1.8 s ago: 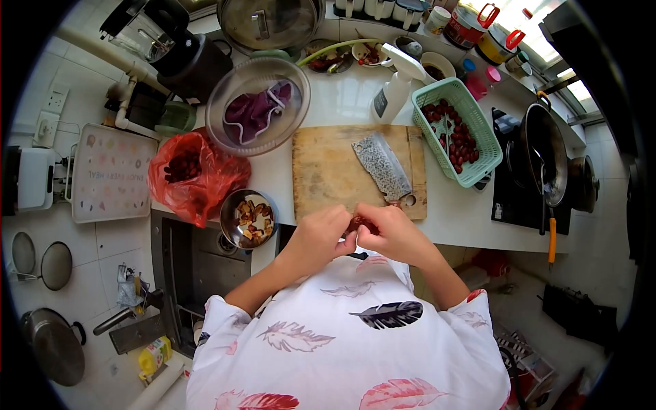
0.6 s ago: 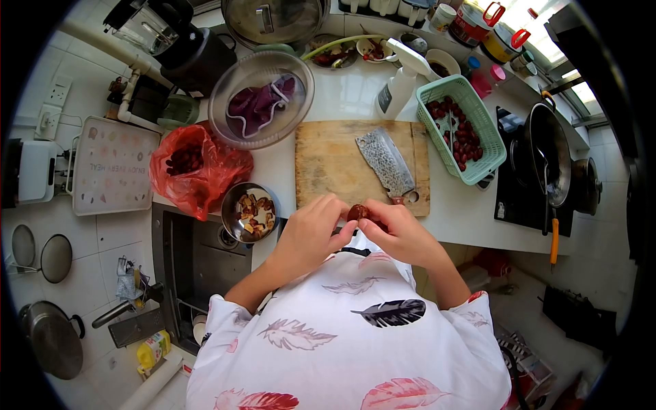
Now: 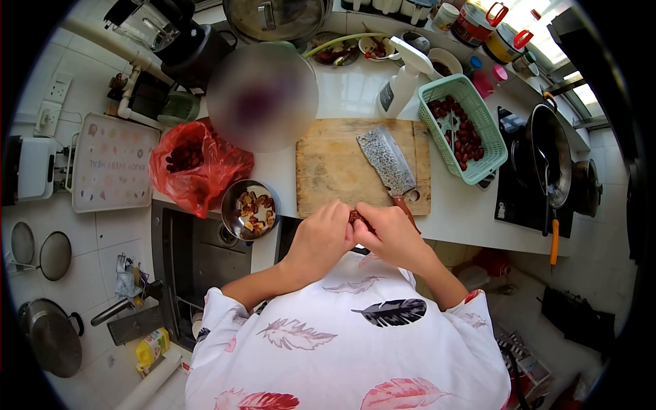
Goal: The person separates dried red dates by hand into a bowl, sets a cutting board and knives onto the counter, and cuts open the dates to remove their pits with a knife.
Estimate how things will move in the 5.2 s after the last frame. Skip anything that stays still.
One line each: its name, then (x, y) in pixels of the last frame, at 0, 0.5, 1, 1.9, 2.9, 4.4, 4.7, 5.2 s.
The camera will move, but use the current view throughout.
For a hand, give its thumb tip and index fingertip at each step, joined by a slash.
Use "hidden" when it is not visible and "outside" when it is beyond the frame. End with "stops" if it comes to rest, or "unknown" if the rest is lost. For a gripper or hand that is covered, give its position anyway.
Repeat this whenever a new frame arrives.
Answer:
dried red date: (356, 217) (353, 226) (357, 226) (373, 186) (391, 198) (425, 245) (423, 257) (409, 297)
small steel knife with scoop end: (452, 130) (452, 130) (452, 130) (452, 130) (459, 121) (431, 212) (433, 231) (446, 295)
left hand: (347, 225)/(343, 220) (347, 237)/(341, 232) (343, 235)/(339, 231) (367, 191)/(372, 198) (393, 202)/(398, 206) (418, 245)/(414, 247) (418, 258)/(422, 258) (403, 298)/(402, 302)
right hand: (356, 227)/(364, 225) (356, 237)/(358, 235) (360, 233)/(365, 230) (460, 143)/(467, 146) (449, 140)/(453, 135) (426, 235)/(429, 228) (432, 248)/(426, 239) (451, 301)/(451, 295)

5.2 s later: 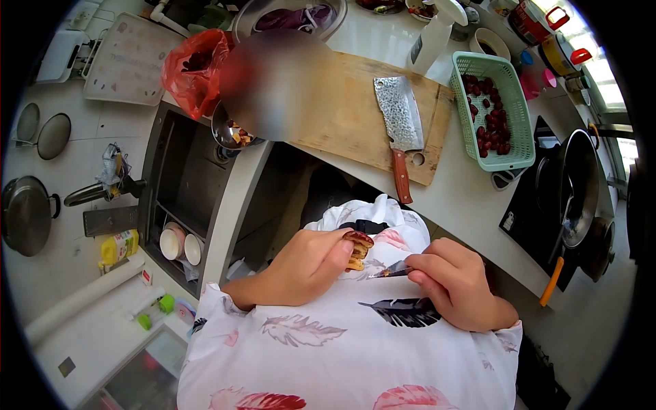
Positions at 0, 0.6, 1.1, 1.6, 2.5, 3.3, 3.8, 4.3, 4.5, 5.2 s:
dried red date: (358, 248) (362, 247) (366, 249) (366, 249) (373, 255) (371, 254) (372, 258) (373, 259) (374, 256) (368, 238)
small steel knife with scoop end: (408, 269) (406, 267) (407, 266) (407, 268) (403, 271) (406, 271) (405, 274) (402, 270) (401, 265) (401, 252)
left hand: (348, 244)/(348, 253) (352, 245)/(352, 248) (357, 250)/(353, 250) (360, 249)/(356, 249) (368, 250)/(374, 259) (369, 264)/(379, 260) (351, 275)/(372, 262) (350, 271)/(372, 263) (352, 268)/(371, 262) (354, 248)/(365, 247)
right hand: (411, 277)/(413, 268) (406, 281)/(408, 261) (409, 278)/(412, 259) (410, 280)/(412, 260) (406, 284)/(404, 265) (400, 281)/(393, 271) (402, 283)/(402, 281) (397, 282)/(413, 290) (397, 275)/(400, 295) (392, 270)/(403, 255)

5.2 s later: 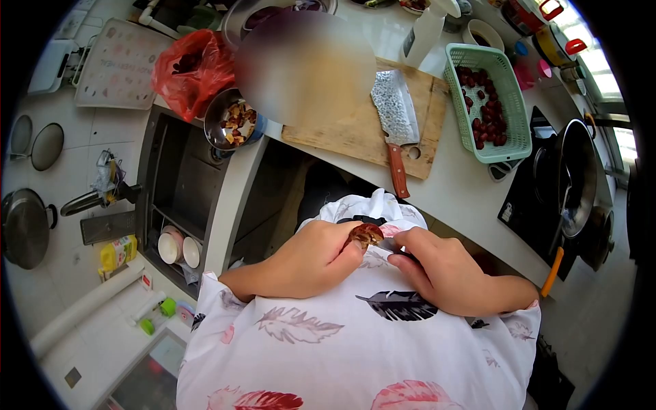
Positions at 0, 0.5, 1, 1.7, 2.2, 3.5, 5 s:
dried red date: (366, 236) (367, 239) (375, 228) (371, 226) (350, 224) (281, 140) (232, 113)
small steel knife with scoop end: (400, 249) (388, 245) (413, 240) (395, 231) (378, 206) (311, 112) (300, 97)
left hand: (352, 247)/(363, 245) (361, 252)/(361, 250) (362, 240)/(360, 244) (361, 244)/(358, 240) (344, 230)/(335, 228) (273, 132)/(273, 155) (226, 117)/(232, 109)
right hand: (392, 267)/(402, 252) (386, 255)/(405, 260) (404, 276)/(427, 259) (381, 246)/(382, 220) (366, 226)/(376, 217) (293, 131)/(291, 129) (286, 107)/(292, 105)

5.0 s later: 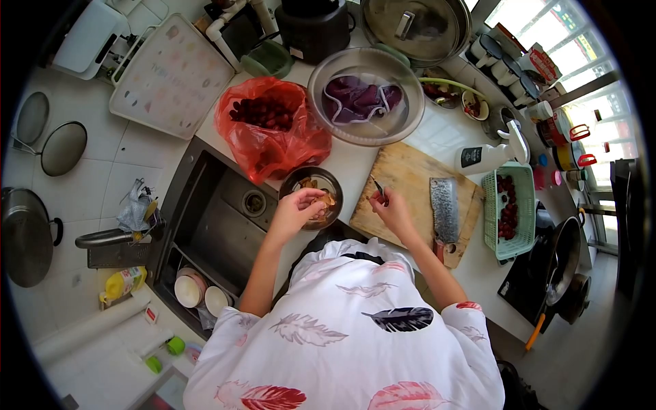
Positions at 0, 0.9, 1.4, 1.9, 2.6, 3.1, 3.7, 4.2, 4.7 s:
dried red date: (325, 200) (313, 202) (311, 205) (318, 203) hidden hidden hidden hidden hidden
small steel knife with scoop end: (382, 195) (343, 193) (330, 198) (336, 198) (379, 188) (370, 184) (344, 214) (430, 194) (429, 206)
left hand: (320, 204)/(323, 194) (309, 205)/(308, 200) (306, 201)/(308, 202) (318, 211)/(319, 199) (332, 199)/(337, 194) (323, 214)/(327, 210) (338, 251)/(338, 246) (405, 246)/(402, 243) (414, 254)/(412, 252)
right hand: (369, 202)/(372, 200) (324, 205)/(325, 201) (315, 209)/(319, 203) (323, 205)/(318, 192) (367, 196)/(367, 190) (364, 195)/(370, 195) (337, 227)/(338, 223) (432, 222)/(442, 205) (479, 353)/(486, 337)

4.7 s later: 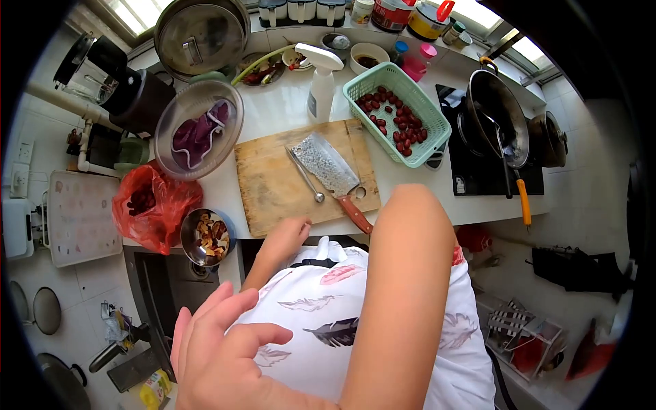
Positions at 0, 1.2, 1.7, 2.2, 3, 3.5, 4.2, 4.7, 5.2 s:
dried red date: hidden hidden (395, 110) (293, 202) stops
cleaver with wooden handle: (330, 172) (330, 172) (330, 172) (330, 172) (339, 172) (303, 195) (299, 197) (297, 189) (296, 196)
left hand: (309, 226)/(310, 225) (326, 224)/(325, 221) (327, 228)/(328, 224) (290, 216)/(283, 204) (296, 209)/(290, 194) (291, 203)/(288, 196) stops
right hand: (256, 323)/(244, 300) (385, 129)/(380, 118) (393, 117)/(397, 109) (295, 206)/(296, 199) (349, 206)/(361, 203) (314, 231)/(323, 237) (306, 229)/(313, 237) (307, 224)/(312, 230) (302, 232)/(308, 236)

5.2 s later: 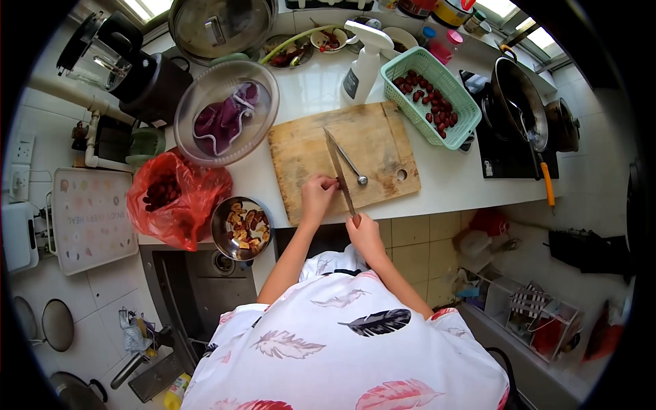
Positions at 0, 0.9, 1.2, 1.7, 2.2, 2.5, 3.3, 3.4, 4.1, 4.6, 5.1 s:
dried red date: (337, 183) (338, 184) (337, 183) (340, 182) (338, 183) (340, 183) (345, 195) (342, 197) (351, 236) (347, 241) (352, 246)
cleaver with wooden handle: (340, 179) (338, 172) (349, 193) (335, 172) (347, 187) (400, 188) (387, 163) stops
left hand: (334, 185)/(334, 182) (334, 184)/(335, 181) (335, 185)/(335, 183) (334, 185)/(334, 183) (337, 184)/(335, 182) (338, 185)/(333, 179) (343, 200)/(339, 192) (344, 211)/(338, 203) (349, 249)/(343, 256) (344, 258)/(343, 246) (351, 259)/(348, 247)
right hand: (349, 216)/(354, 221) (347, 207)/(353, 215) (360, 234)/(365, 240) (348, 213)/(355, 217) (360, 226)/(366, 232) (402, 228)/(409, 235) (348, 197)/(345, 204) (349, 200)/(348, 207) (351, 243)/(355, 245) (353, 249)/(356, 243) (359, 251)/(356, 240)

